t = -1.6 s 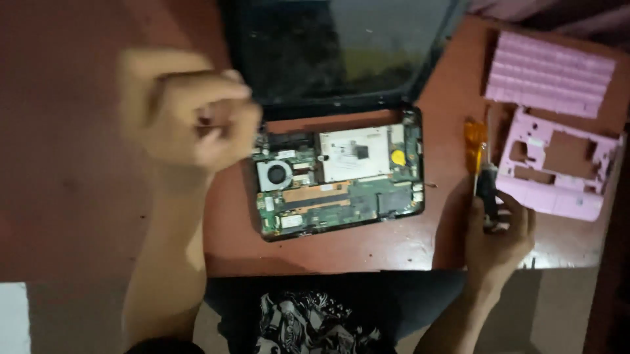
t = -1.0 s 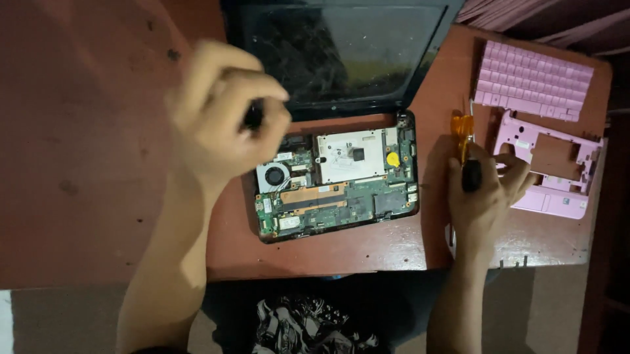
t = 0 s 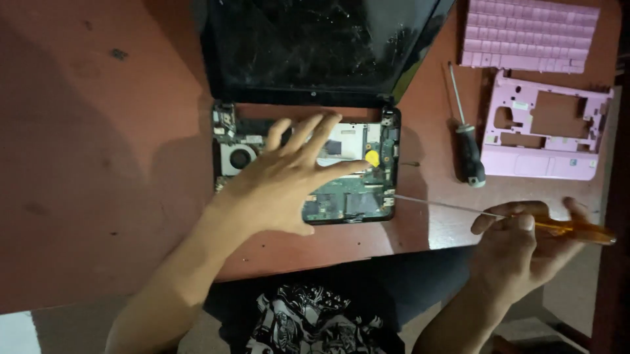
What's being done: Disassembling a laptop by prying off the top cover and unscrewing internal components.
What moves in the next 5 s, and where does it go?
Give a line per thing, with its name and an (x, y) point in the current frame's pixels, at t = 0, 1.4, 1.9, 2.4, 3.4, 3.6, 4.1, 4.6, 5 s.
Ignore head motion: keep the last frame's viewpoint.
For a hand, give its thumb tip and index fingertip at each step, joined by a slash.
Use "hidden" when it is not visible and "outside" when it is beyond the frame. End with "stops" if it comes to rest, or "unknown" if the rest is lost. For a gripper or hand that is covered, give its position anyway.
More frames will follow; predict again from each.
orange-handled screwdriver: (532, 223) (444, 243) (409, 245) (388, 226) (436, 88) (446, 91) (450, 88) (439, 97) (434, 122)
opened black laptop: (307, 133) (307, 136) (302, 143) (295, 143) (296, 145) (303, 146) stops
left hand: (303, 235)/(365, 158) (314, 234)/(350, 157) (294, 170)/(319, 145) (276, 161)/(306, 137) (301, 157)/(311, 140) (297, 148)/(313, 133) (299, 149)/(312, 132) (292, 150)/(304, 135) (247, 133)/(264, 117)
right hand: (525, 215)/(573, 202) (454, 244)/(504, 236) (455, 220)/(499, 225) (452, 200)/(452, 196) (498, 89)/(471, 77) (493, 92)/(513, 49) (494, 85)/(517, 41) (480, 101)/(506, 60) (469, 105)/(453, 135)

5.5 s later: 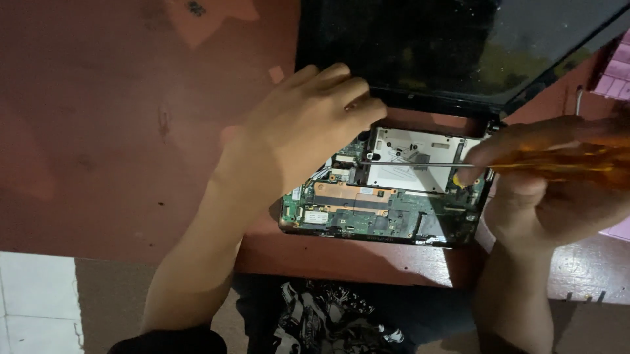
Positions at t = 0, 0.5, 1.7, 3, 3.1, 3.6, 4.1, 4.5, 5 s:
orange-handled screwdriver: (512, 166) (516, 164) (488, 183) (516, 209) (544, 218) (529, 204) (515, 192) (526, 233) (480, 217)
left hand: (343, 126)/(367, 111) (337, 121)/(361, 110) (344, 149)/(373, 161) (372, 170)/(387, 165) (369, 166)/(386, 162) (374, 167)/(396, 146) (380, 159)/(384, 150) (378, 169)/(382, 156) (381, 175)/(377, 163)
right hand: (525, 175)/(599, 101) (534, 176)/(595, 108) (466, 209)/outside (416, 265)/(567, 188) (460, 250)/(612, 202) (441, 231)/(482, 211) (443, 224)/(555, 180) (464, 324)/(615, 260) (460, 295)/(460, 218)

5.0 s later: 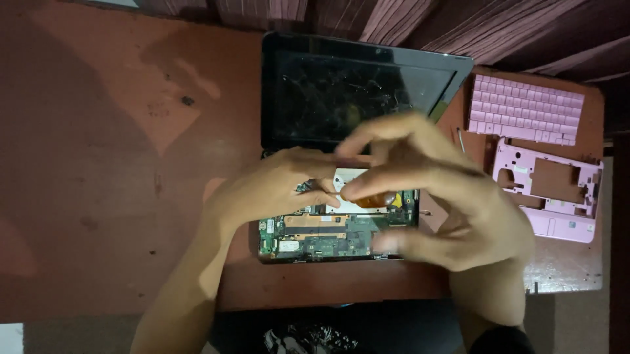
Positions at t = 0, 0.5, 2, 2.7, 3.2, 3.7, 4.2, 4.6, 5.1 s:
orange-handled screwdriver: (366, 198) (362, 198) (368, 180) (385, 176) (426, 157) (415, 158) (414, 157) (408, 159) (374, 154)
left hand: (332, 208)/(328, 199) (331, 206)/(333, 203) (325, 201)/(318, 189) (312, 193)/(320, 193) (272, 175)/(277, 168) (139, 102)/(138, 95) (137, 112)/(148, 104) (157, 126)/(163, 119) (166, 128)/(170, 116)
right hand: (373, 248)/(353, 197) (376, 208)/(352, 190) (353, 205)/(356, 157) (364, 201)/(366, 173) (435, 175)/(450, 122) (422, 170)/(436, 124) (418, 176)/(431, 125) (413, 175)/(426, 126) (378, 170)/(388, 126)

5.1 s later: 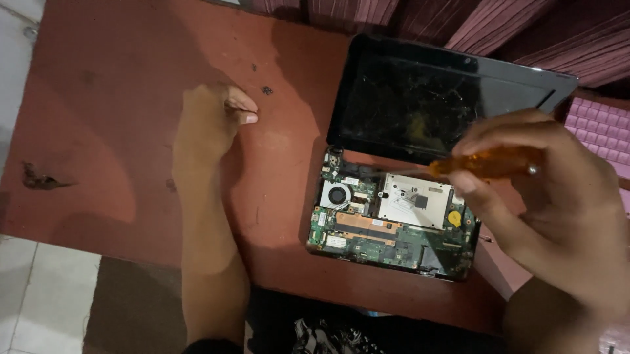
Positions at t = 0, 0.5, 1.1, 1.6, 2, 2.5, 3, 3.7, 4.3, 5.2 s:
orange-handled screwdriver: (458, 167) (440, 169) (446, 172) (448, 173) (444, 175) (420, 184) (406, 188) (411, 194) (407, 193) (408, 181)
left hand: (249, 119)/(254, 108) (265, 105)/(260, 98) (290, 119)/(289, 114) (350, 178)/(372, 175) (355, 183)/(368, 183) (352, 189)/(376, 185) (364, 192)/(367, 187) (375, 205)/(363, 192) (376, 204)/(373, 189) (368, 194)/(368, 189)
right hand: (459, 185)/(481, 142) (435, 179)/(458, 140) (440, 183)/(467, 144) (443, 187)/(471, 146) (440, 185)/(467, 148) (408, 209)/(443, 138) (388, 212)/(400, 199) (380, 210)/(396, 170) (375, 212)/(380, 168) (385, 224)/(388, 162)

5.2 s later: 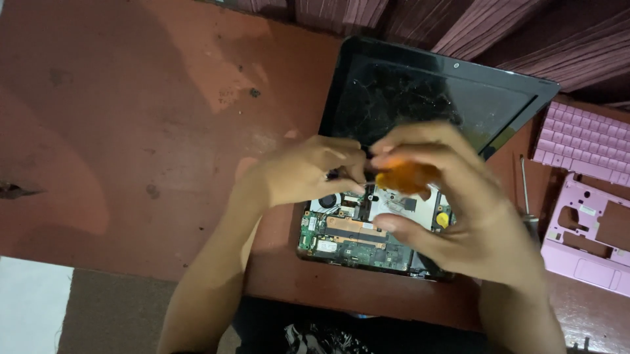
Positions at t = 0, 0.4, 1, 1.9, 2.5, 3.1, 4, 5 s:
orange-handled screwdriver: (399, 177) (403, 177) (429, 164) (465, 155) (476, 157) (473, 151) (471, 152) (540, 198)
left hand: (358, 191)/(357, 186) (339, 193)/(354, 176) (339, 190)/(352, 180) (222, 112)/(223, 99) (214, 106)/(222, 97) (225, 117)/(233, 108) (326, 161)/(336, 163) (321, 176)/(331, 178)
right hand: (377, 220)/(380, 158) (398, 204)/(395, 165) (426, 188)/(436, 145) (471, 162)/(506, 119) (459, 166)/(494, 127) (456, 167)/(491, 126) (450, 174)/(486, 130) (520, 177)/(548, 142)

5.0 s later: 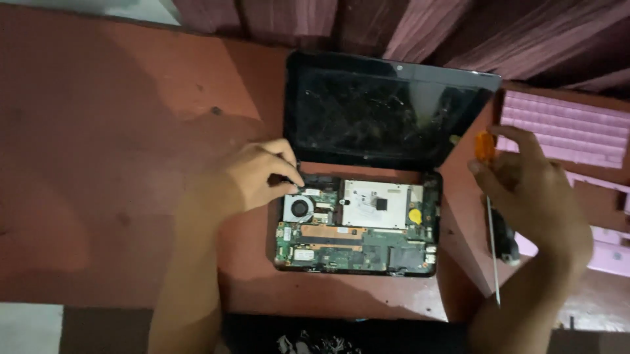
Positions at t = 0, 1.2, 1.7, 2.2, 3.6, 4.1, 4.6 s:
orange-handled screwdriver: (487, 187) (451, 189) stops
small green circuit board: (320, 194) (320, 194) (318, 211) (320, 209) (325, 197) (326, 187) (198, 120)
left hand: (288, 189)/(299, 188) (288, 200)/(287, 194) (306, 217)/(303, 214) (303, 212)/(300, 213) (305, 209)/(300, 201) (299, 188)/(303, 179) (163, 121)/(166, 113)
right hand: (478, 167)/(499, 131) (362, 240)/(352, 236) (332, 227)/(329, 220) (333, 215)/(328, 209) (336, 203)/(338, 191) (342, 194)/(342, 185) (332, 200)/(324, 186)

